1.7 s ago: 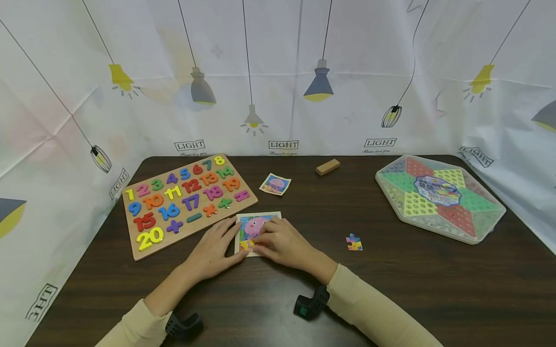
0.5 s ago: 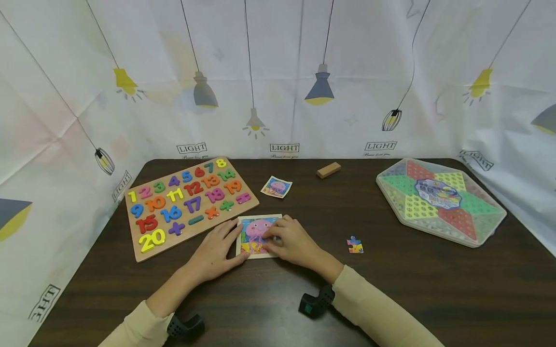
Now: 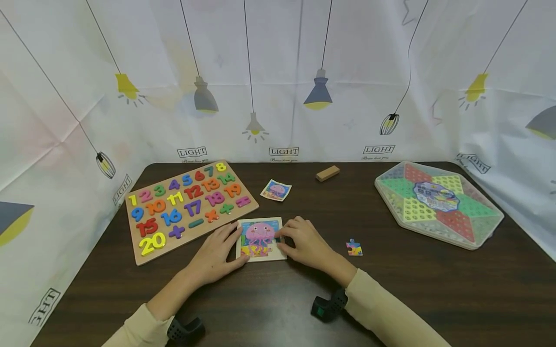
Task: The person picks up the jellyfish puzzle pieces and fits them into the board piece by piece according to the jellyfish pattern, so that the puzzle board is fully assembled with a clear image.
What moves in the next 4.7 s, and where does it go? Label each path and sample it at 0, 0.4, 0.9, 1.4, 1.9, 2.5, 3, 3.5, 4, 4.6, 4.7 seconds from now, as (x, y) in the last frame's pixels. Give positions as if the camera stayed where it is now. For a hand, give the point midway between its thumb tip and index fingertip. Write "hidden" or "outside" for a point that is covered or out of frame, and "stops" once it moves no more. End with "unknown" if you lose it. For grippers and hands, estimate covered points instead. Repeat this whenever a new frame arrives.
blue, yellow and pink corner jigsaw piece: (354, 248) (354, 248) (354, 248) (354, 249) (354, 250) (353, 249) (354, 248) (354, 250) (352, 251) (339, 243) (335, 242)
right hand: (286, 240) (300, 234) (321, 233) (337, 239) (351, 247) (359, 247) (360, 246) (360, 247) (357, 248) (345, 241) (342, 240)

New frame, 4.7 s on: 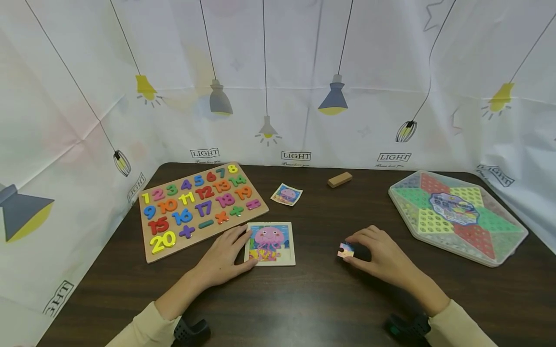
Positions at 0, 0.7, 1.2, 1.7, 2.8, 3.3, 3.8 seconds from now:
blue, yellow and pink corner jigsaw piece: (346, 251) (318, 246) (300, 246) (286, 252) (284, 253) (285, 254) hidden
right hand: (353, 248) (325, 244) (308, 245) (294, 248) stops

